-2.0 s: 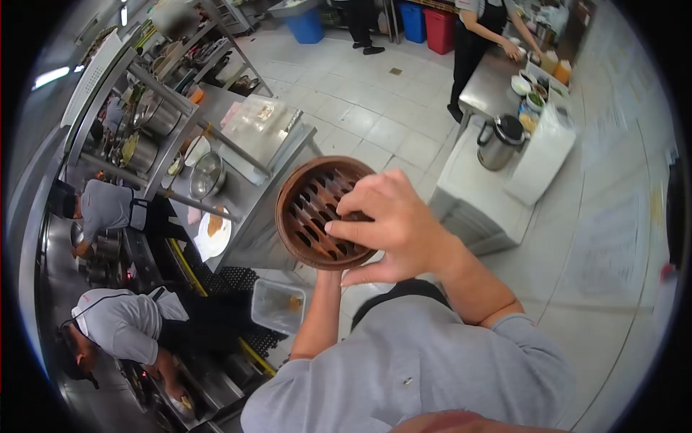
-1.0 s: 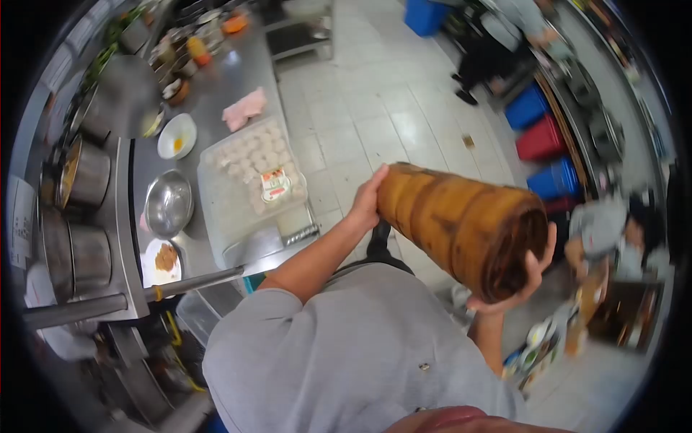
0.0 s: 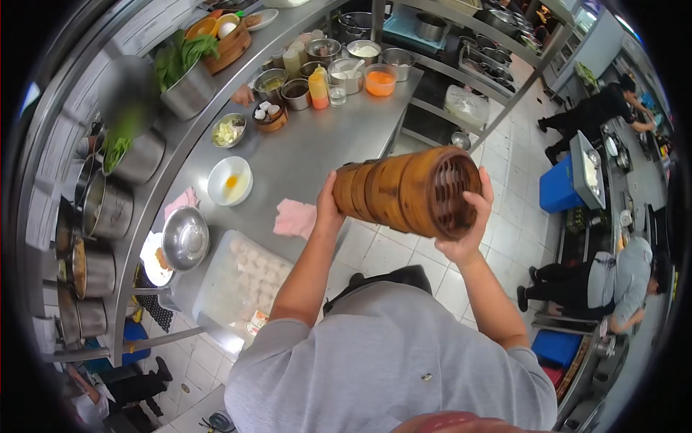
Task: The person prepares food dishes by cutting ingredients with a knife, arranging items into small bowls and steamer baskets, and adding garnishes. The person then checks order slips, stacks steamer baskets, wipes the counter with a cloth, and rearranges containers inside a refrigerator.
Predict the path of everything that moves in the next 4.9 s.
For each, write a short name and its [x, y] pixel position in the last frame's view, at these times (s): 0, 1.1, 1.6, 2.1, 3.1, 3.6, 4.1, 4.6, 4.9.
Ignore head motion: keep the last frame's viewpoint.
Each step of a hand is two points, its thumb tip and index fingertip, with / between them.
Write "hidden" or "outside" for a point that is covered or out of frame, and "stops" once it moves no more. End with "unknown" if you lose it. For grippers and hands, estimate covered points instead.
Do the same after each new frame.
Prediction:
bamboo steamer stack with slatted top: [435, 193] [358, 68] [361, 66] [313, 67] hidden hidden hidden hidden hidden
bamboo steamer stack: [362, 191] [368, 119] [365, 120] [365, 120] [365, 120] [365, 120] [357, 110] [345, 135] [322, 157]
left hand: [332, 173]/[346, 172] [351, 110]/[329, 108] [392, 92]/[335, 71] [384, 105]/[256, 93] unknown
right hand: [429, 243]/[468, 191] [390, 67]/[386, 43] [391, 91]/[364, 58] [376, 112]/[317, 70] unknown

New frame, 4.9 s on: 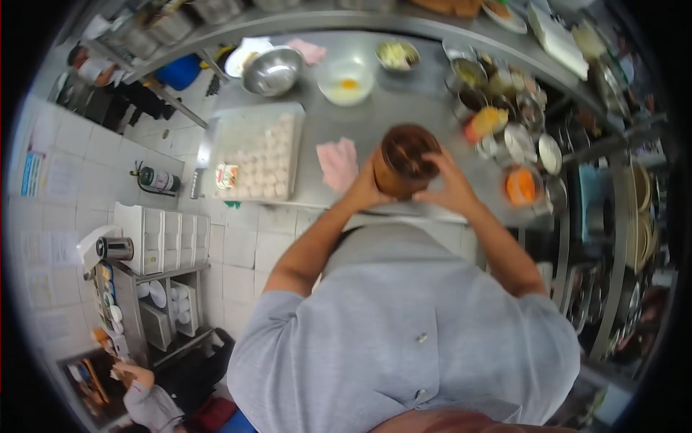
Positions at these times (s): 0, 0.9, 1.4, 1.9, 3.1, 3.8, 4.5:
bamboo steamer stack: [407, 160] [394, 134] hidden hidden hidden hidden hidden
pink wiping cloth: [337, 165] [337, 165] [337, 165] [337, 165] [335, 152] [475, 172] [408, 167]
clear plastic box of dumplings: [257, 155] [257, 155] [257, 155] [257, 155] [254, 154] [263, 172] [276, 253]
left hand: [402, 200]/[386, 147] [386, 183]/[369, 132] unknown
right hand: [418, 196]/[426, 157] [394, 181]/[404, 137] unknown

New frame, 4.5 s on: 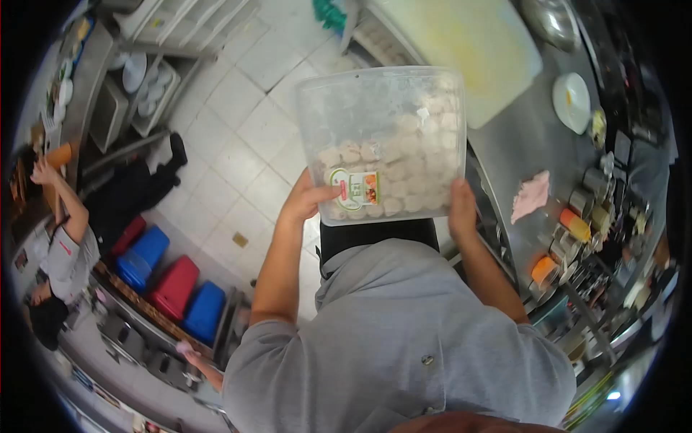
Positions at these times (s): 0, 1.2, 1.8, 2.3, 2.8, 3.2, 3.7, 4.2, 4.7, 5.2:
pink wiping cloth: [531, 196] [531, 196] [545, 238] hidden hidden hidden hidden hidden [551, 275] [551, 275]
left hand: [340, 189]/[344, 155] [341, 72]/[336, 73] [375, 199]/[364, 197] unknown
right hand: [455, 180]/[448, 171] [513, 193]/[521, 188] [549, 248]/[559, 241] [645, 301]/[654, 290] unknown

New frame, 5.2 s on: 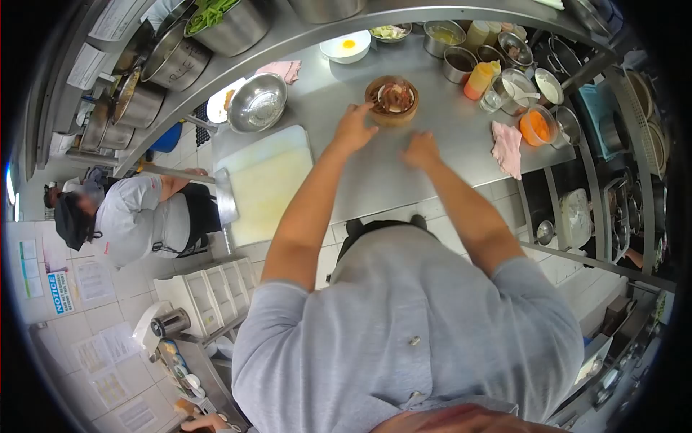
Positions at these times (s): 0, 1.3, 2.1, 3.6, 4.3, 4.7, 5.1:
bamboo steamer with a dish of food: [391, 100] [198, 349] [187, 370] stops
white order slip: [86, 67] hidden hidden [143, 21] outside stops
white order slip: hidden hidden hidden hidden hidden [65, 134] [74, 114]
left hand: [376, 131]/[370, 108] [220, 344]/[209, 349] [192, 353]/[192, 359] [140, 64]/[127, 67] [69, 179]/[70, 179] [63, 158]/[61, 163] [66, 158]/[60, 156]
right hand: [401, 153]/[414, 130] [399, 181]/[408, 158] [338, 158]/[353, 142] [144, 36]/outside unknown

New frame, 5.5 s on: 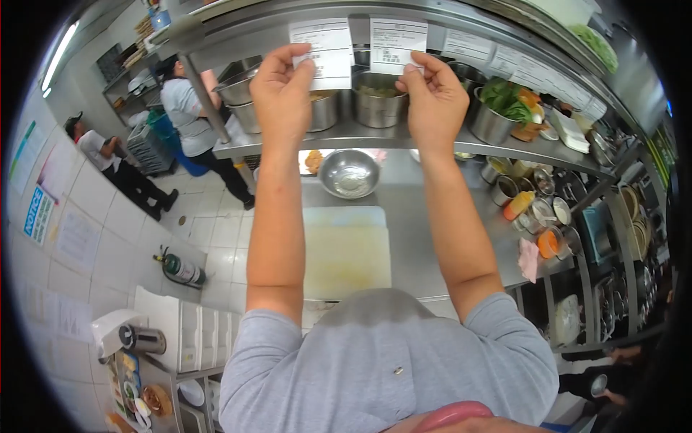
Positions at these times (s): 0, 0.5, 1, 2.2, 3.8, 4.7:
small bunch of white order slips: [323, 53] [325, 55] [307, 58] [338, 39] [338, 39] hidden
round metal steamer liner: hidden hidden hidden hidden [497, 224] [450, 247]
left hand: [310, 61]/[308, 48] [310, 63]/[309, 46] [292, 67]/[291, 49] outside [455, 265]/[447, 253] [424, 87]/[425, 92]
right hand: [409, 66]/[407, 55] [406, 67]/[414, 45] [354, 60]/[353, 40] [398, 205]/[393, 194] [517, 214]/[514, 215] [460, 241]/[465, 229]

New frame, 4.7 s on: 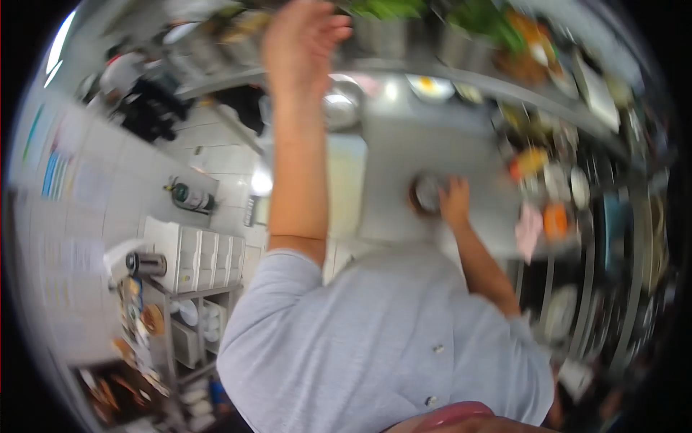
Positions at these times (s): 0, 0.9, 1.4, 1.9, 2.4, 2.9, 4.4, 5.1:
left hand: [309, 4]/[321, 9] [513, 196]/[514, 184] [642, 150]/[641, 130] [645, 154]/[651, 122] [645, 158]/[653, 129] [645, 157]/[652, 127] [642, 154]/[643, 129] [643, 156]/[643, 127]
right hand: [442, 189]/[450, 177] [659, 151]/[660, 146] [650, 134]/[646, 121] [651, 134]/[644, 125] [654, 137]/[647, 126] [652, 135]/[646, 126] [644, 121]/[633, 123] [647, 139]/[640, 133]

